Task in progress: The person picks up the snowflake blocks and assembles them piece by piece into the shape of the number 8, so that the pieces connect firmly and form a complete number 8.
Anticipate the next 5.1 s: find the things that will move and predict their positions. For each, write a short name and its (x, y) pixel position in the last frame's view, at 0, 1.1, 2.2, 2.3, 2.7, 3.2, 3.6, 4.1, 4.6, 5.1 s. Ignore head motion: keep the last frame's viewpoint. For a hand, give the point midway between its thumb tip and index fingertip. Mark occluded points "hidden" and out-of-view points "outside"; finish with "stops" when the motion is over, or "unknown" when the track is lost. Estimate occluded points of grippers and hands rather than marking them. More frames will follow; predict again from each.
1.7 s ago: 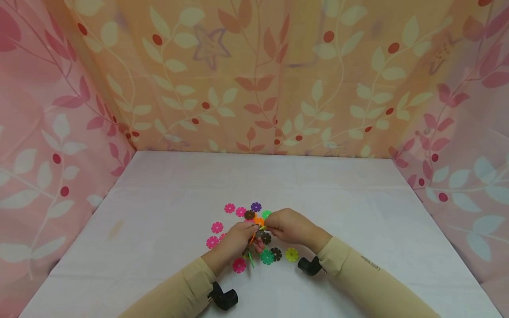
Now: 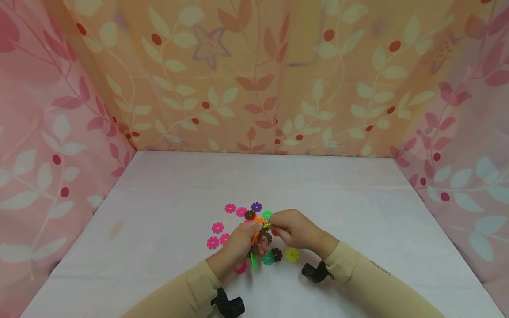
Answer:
yellow snowflake block: (266, 226) (271, 221) (274, 221) (274, 219) (274, 219) (271, 243) stops
left hand: (265, 232) (266, 228) (268, 227) (269, 226) (267, 224) (264, 227) (262, 220) stops
right hand: (272, 231) (271, 227) (273, 228) (273, 226) (272, 226) (269, 226) (265, 228) (262, 235) (261, 237) (266, 233)

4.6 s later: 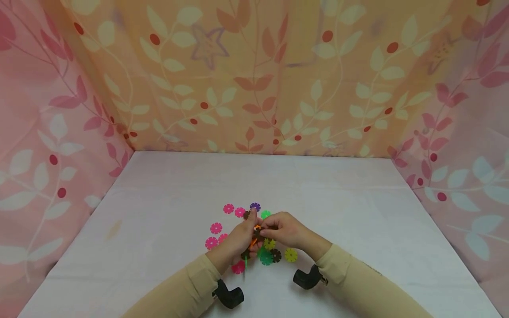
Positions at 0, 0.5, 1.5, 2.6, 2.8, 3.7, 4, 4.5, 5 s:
orange, brown and green snowflake block assembly: (247, 253) (247, 247) (247, 223) (248, 226) (248, 226) (246, 224) (246, 225) stops
brown snowflake block: (258, 231) (261, 229) (270, 219) (269, 219) (269, 219) (270, 218) (270, 217) (268, 220) (266, 221)
right hand: (260, 238) (264, 234) (268, 224) stops

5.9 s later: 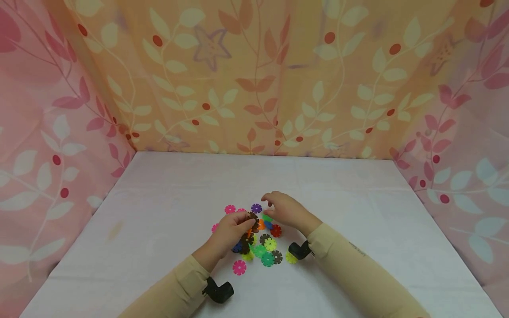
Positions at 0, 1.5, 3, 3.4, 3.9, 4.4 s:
orange, brown and green snowflake block assembly: (247, 239) (249, 244) (249, 252) (263, 259) (272, 272) (270, 288)
brown snowflake block: (254, 222) (257, 224) hidden (275, 247) (272, 252) (275, 266)
purple snowflake block: (256, 208) (264, 215) hidden (275, 234) (268, 241) (272, 256)
yellow snowflake block: (292, 258) (292, 258) (292, 258) (291, 252) (286, 253) (283, 246)
left hand: (256, 223) (257, 222) (261, 229) (261, 231) (267, 248) (266, 256)
right hand: (261, 209) (262, 219) (291, 254) (294, 253) (281, 254) (279, 248)

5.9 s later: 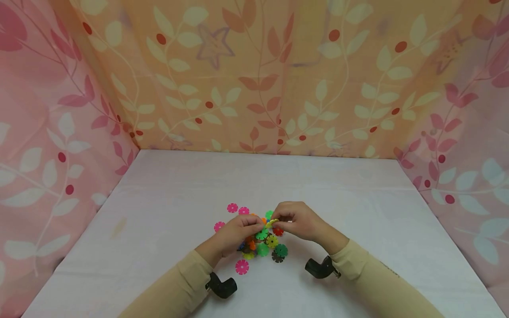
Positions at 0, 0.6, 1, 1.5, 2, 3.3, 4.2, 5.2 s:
orange, brown and green snowflake block assembly: (252, 238) (252, 239) (252, 240) (252, 227) (254, 226) (241, 241) (239, 237) (245, 251)
brown snowflake block: hidden hidden hidden hidden hidden (233, 257) (237, 257) (258, 263)
purple snowflake block: hidden hidden hidden hidden hidden (243, 264) (246, 265) (269, 261)
yellow snowflake block: (272, 223) (272, 224) (269, 227) (272, 221) (274, 220) (251, 219) (250, 218) (248, 228)
left hand: (264, 231) (262, 233) (262, 231) (265, 232) (268, 231) (249, 219) (248, 216) (258, 229)
right hand: (271, 227) (270, 230) (267, 231) (270, 227) (272, 226) (256, 239) (259, 221) (266, 234)

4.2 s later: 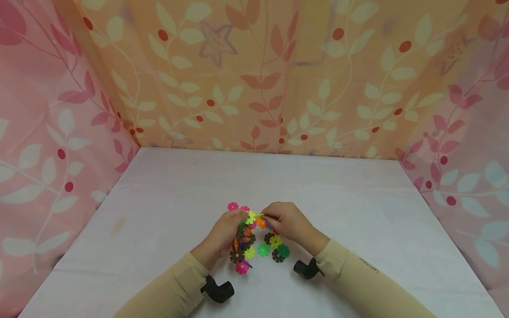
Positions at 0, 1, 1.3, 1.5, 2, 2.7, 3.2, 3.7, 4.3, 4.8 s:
orange, brown and green snowflake block assembly: (239, 237) (245, 250) (246, 250) (248, 249) (248, 248) (248, 251) (247, 251) (245, 255) (241, 259) (242, 261)
brown snowflake block: (237, 256) (259, 263) (261, 264) (262, 265) (262, 265) (258, 268) (258, 264) (260, 270) (255, 274) (259, 276)
purple snowflake block: (246, 264) (269, 261) (271, 263) (272, 264) (272, 265) (269, 271) (268, 265) (271, 270) (267, 274) (272, 276)
yellow snowflake block: (251, 217) (248, 227) (249, 229) (250, 230) (251, 228) (253, 231) (251, 229) (248, 236) stops
yellow snowflake block: (259, 216) (254, 222) (255, 223) (257, 225) (259, 226) (262, 230) (258, 225) (253, 228) stops
teal green snowflake block: (282, 251) (282, 251) (282, 251) (283, 249) (275, 219) (271, 225) (267, 220) (258, 220) stops
left hand: (249, 216) (258, 229) (259, 228) (262, 231) (264, 230) (268, 234) (265, 228) (259, 223) stops
right hand: (259, 220) (266, 233) (283, 254) (284, 253) (273, 225) (271, 229) (271, 221) (270, 225) (269, 221) (266, 226)

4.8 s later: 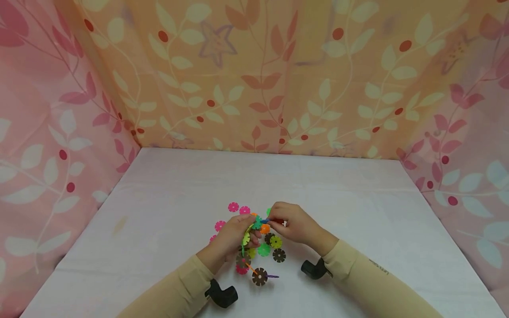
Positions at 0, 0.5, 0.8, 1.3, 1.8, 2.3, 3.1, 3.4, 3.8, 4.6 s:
orange, brown and green snowflake block assembly: (243, 261) (247, 263) (259, 272) (259, 272) (258, 274) (261, 276) (264, 278) (264, 278) (272, 278) (275, 279)
brown snowflake block: (259, 276) (265, 278) (278, 278) (278, 270) (278, 273) (280, 273) (284, 274) (284, 276) (290, 272) (292, 267)
purple snowflake block: (272, 276) (278, 276) (288, 272) (285, 260) (285, 263) (287, 263) (290, 264) (290, 266) (294, 261) (294, 256)
yellow snowflake block: (246, 238) (248, 240) (250, 252) (244, 259) (243, 259) (246, 262) (249, 262) (249, 263) (255, 267) (256, 274)
yellow snowflake block: (251, 230) (252, 230) (253, 242) (243, 248) (243, 249) (245, 251) (249, 251) (249, 252) (252, 256) (250, 264)
teal green snowflake block: (257, 223) (259, 223) (256, 229) (246, 240) (246, 240) (248, 241) (250, 241) (250, 242) (250, 246) (246, 253)
blue snowflake block: (265, 222) (264, 221) (263, 223) (259, 227) (255, 231) (252, 234) (253, 233) (253, 233) (253, 235) (247, 242)
red snowflake block: (278, 223) (276, 222) (273, 222) (256, 222) (257, 225) (260, 227) (260, 225) (261, 226) (261, 228) (254, 237)
brown snowflake block: (279, 255) (279, 255) (279, 255) (279, 255) (278, 255) (276, 223) (271, 224) (269, 224) (269, 224) (260, 234)
left hand: (259, 222) (261, 225) (269, 229) (259, 229) (257, 227) (259, 228) (259, 226) (260, 227) stops
right hand: (266, 227) (266, 224) (263, 228) (275, 246) (278, 259) (272, 230) (267, 228) (265, 228) (265, 227) (277, 241)

